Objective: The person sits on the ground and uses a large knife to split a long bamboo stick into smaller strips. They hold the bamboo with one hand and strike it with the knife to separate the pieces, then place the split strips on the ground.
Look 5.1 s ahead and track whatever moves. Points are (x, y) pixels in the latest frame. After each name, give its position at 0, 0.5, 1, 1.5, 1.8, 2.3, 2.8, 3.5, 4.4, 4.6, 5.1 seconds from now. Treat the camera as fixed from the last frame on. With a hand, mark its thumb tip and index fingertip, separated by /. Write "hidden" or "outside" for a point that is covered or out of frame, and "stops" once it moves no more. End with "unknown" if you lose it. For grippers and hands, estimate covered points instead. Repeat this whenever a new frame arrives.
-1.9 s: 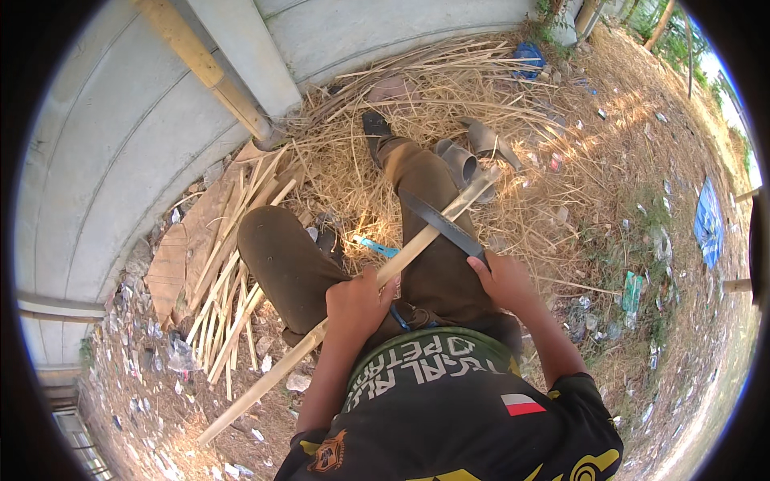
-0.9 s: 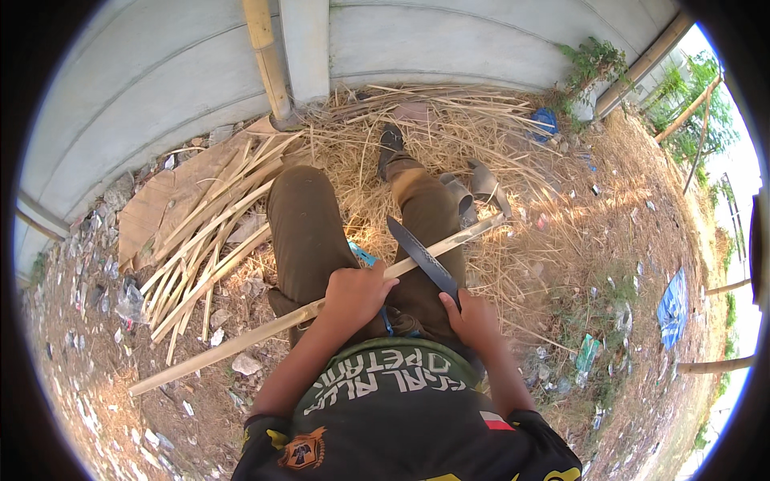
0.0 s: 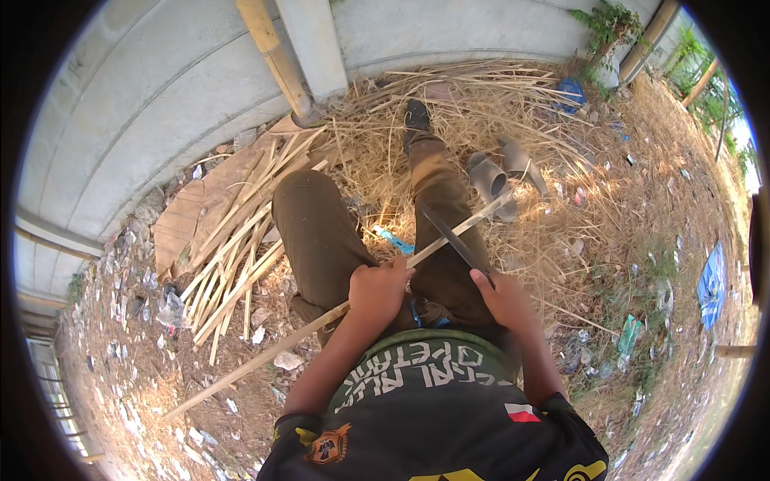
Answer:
long bamboo strip: (346, 307) (347, 304) (347, 304) (343, 305) (341, 304) (340, 302) (308, 302) (277, 260) (296, 287) (278, 218) (313, 144)
large black knife: (458, 245) (453, 239) (450, 250) (458, 245) (454, 248) (463, 248) (472, 234) (394, 212) (387, 229) (398, 185) (424, 188)
left hand: (415, 272)/(397, 272) (415, 271)/(399, 272) (415, 269)/(399, 271) (414, 270)/(396, 271) (415, 270)/(397, 270) (402, 270)/(396, 264) (380, 258)/(373, 254) (355, 248)/(354, 249) (259, 243)/(225, 230) (201, 179)/(225, 193) (265, 101)/(261, 140)
right hand: (478, 273)/(494, 291) (467, 269)/(484, 286) (475, 275)/(491, 298) (481, 269)/(498, 293) (480, 272)/(496, 297) (485, 268)/(498, 299) (485, 266)/(496, 287) (378, 222)/(389, 238) (370, 231)/(374, 241) (395, 192)/(398, 211) (410, 201)/(419, 210)

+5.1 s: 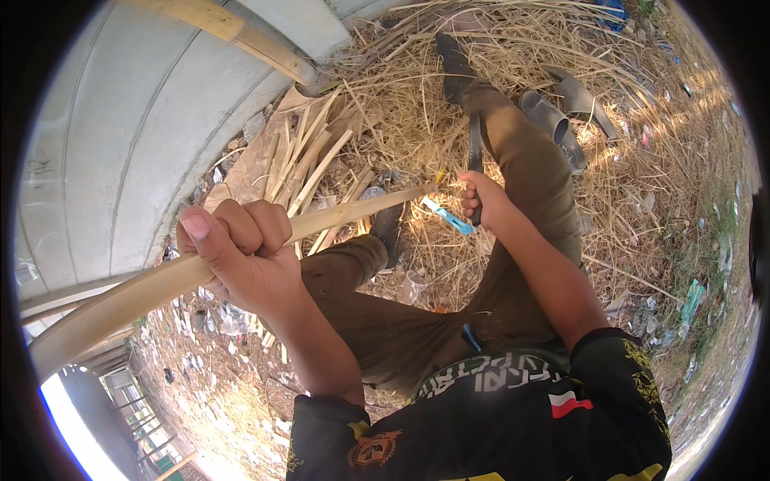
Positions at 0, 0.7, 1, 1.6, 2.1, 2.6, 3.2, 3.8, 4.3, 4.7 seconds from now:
long bamboo strip: (301, 226) (254, 222) (247, 219) (228, 224) (224, 227) (226, 238) (240, 216) (246, 216) (241, 219) (239, 223)
large black knife: (475, 156) (461, 187) (463, 184) (461, 179) (440, 147) (507, 91) (488, 157) (477, 160) (517, 110) (485, 45)
left hand: (191, 212)/(225, 255) (171, 194)/(199, 237) (175, 181)/(202, 222) (191, 169)/(208, 220) (241, 177)/(243, 229) (242, 189)/(249, 236) (241, 162)/(239, 217) (246, 170)/(245, 219) (237, 168)/(239, 213) (229, 175)/(235, 221)
right hand: (462, 175)/(474, 185) (466, 229)/(473, 227) (470, 227)/(475, 225) (459, 206)/(461, 214) (445, 195)/(452, 209) (471, 172)/(472, 195) (445, 218)/(453, 235) (433, 219)/(434, 225) (451, 196)/(451, 206) (445, 164)/(449, 179)

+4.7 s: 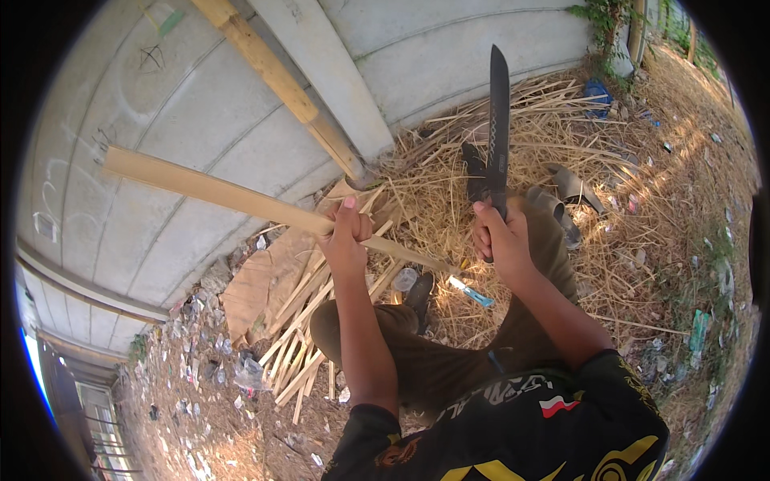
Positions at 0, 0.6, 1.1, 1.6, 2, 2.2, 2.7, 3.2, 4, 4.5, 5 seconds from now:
long bamboo strip: (343, 231) (335, 227) (337, 228) (337, 229) (329, 234) (328, 237) (318, 239) (325, 238) (331, 231) (318, 240) (319, 237)
large black knife: (498, 144) (532, 170) (498, 138) (493, 147) (441, 239) (541, 128) (482, 142) (459, 198) (586, 220) (566, 161) (433, 268)
left hand: (348, 196)/(339, 231) (340, 192)/(334, 225) (339, 193)/(339, 226) (316, 200)/(330, 221) (284, 229)/(323, 230) (282, 230)/(323, 230) (270, 228)/(310, 231) (274, 235)/(322, 233) (279, 230)/(328, 225) (269, 234)/(315, 229) (273, 234)/(318, 227)
right hand: (476, 215)/(479, 226) (479, 232)/(483, 246) (470, 220)/(481, 236) (478, 223)/(491, 239) (460, 286)/(471, 294) (494, 215)/(506, 236) (465, 243)/(476, 259) (458, 266)/(475, 279) (480, 254)/(489, 276) (472, 242)/(486, 263) (449, 291)/(470, 301)

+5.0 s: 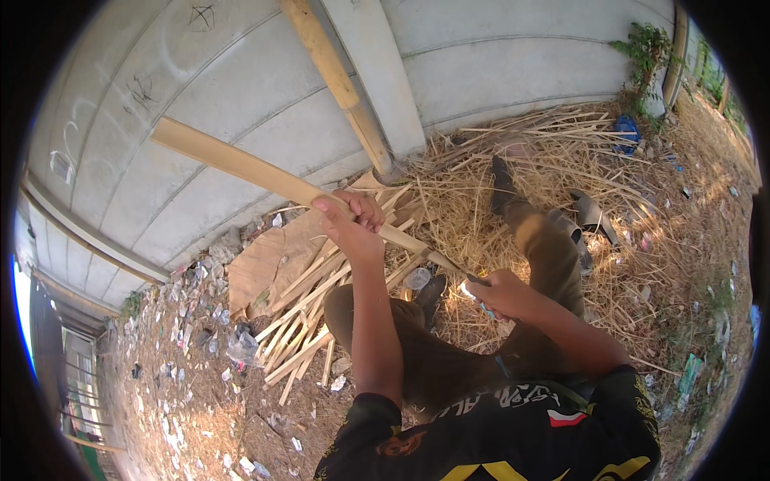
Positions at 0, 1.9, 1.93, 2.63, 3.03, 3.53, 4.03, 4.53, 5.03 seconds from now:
long bamboo strip: (356, 218) (369, 213) (369, 215) (380, 210) (362, 216) (367, 217) (372, 218) (378, 218) (381, 219)
large black knife: (455, 268) (599, 158) (614, 171) (482, 262) (631, 206) (593, 179) (551, 156) (542, 177) (517, 194)
left hand: (312, 207)/(355, 209) (334, 213)/(381, 218) (333, 213)/(380, 218) (342, 203)/(385, 208) (320, 209)/(365, 213) (327, 210)/(373, 214) (332, 211)/(376, 215) (345, 214)/(387, 217) (353, 217)/(394, 216)
right hand: (467, 292)/(485, 305) (539, 228)/(552, 253) (548, 221)/(558, 248) (462, 315)/(480, 323) (542, 228)/(551, 258) (523, 234)/(537, 262) (505, 232)/(521, 254) (504, 251)/(521, 272) (490, 274)/(510, 294)

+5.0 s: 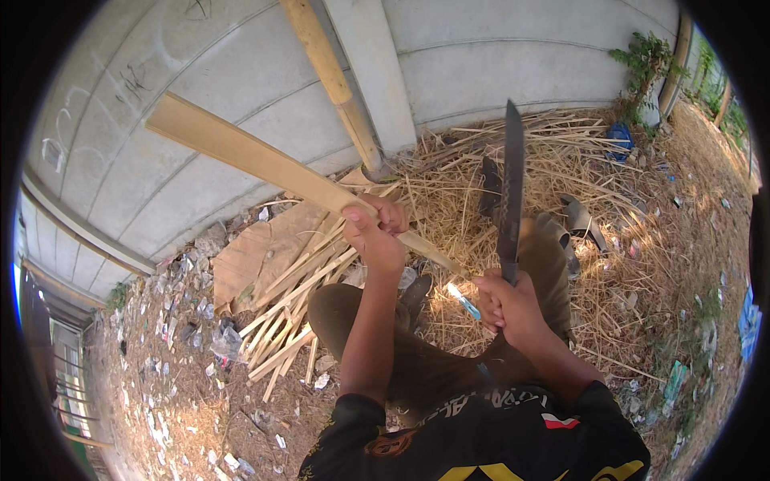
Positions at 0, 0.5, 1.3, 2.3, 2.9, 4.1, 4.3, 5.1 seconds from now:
long bamboo strip: (371, 218) (367, 216) (374, 214) (361, 214) (353, 210) (375, 209) (375, 208) (331, 214)
large black knife: (511, 198) (492, 207) (612, 271) (631, 161) (646, 217) (459, 268) (464, 259) (590, 149)
left hand: (342, 216)/(384, 215) (335, 207)/(379, 213) (335, 202)/(376, 212) (335, 203)/(371, 214) (315, 198)/(355, 206) (344, 202)/(385, 213) (341, 198)/(383, 207) (300, 208)/(337, 204)
right hand: (480, 278)/(500, 299) (479, 273)/(496, 286) (526, 255)/(529, 279) (538, 226)/(556, 255) (539, 223)/(549, 251) (469, 300)/(477, 314) (475, 292)/(487, 302) (564, 202)/(561, 225)

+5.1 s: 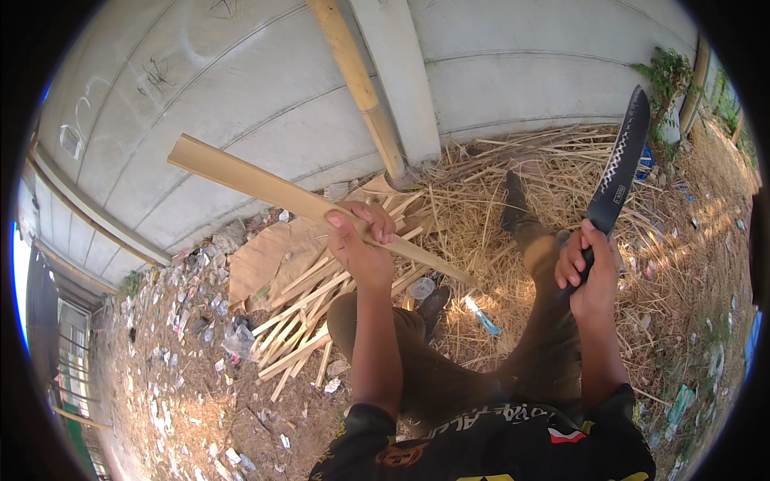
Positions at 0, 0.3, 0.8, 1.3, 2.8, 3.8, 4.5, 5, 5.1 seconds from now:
long bamboo strip: (359, 227) (387, 238) (390, 240) (396, 237) (389, 243) (398, 253) (401, 259) (397, 252) (395, 251)
large black knife: (616, 174) (477, 299) (508, 273) (624, 275) (540, 205) (493, 298) (598, 207) (527, 245) (608, 198)
left hand: (328, 219)/(364, 216) (371, 230)/(396, 229) (379, 228)/(397, 232) (383, 229)/(407, 230) (361, 229)/(391, 229) (353, 248)/(406, 257) (342, 252)/(402, 263) (330, 249)/(393, 258) (329, 247)/(393, 256)
right hand: (587, 226)/(583, 249) (482, 333)/(490, 339) (489, 324)/(492, 329) (571, 276)/(564, 291) (539, 275)/(544, 295) (497, 352)/(509, 359) (566, 279)/(577, 298) (514, 305)/(529, 318) (578, 254)/(587, 279)

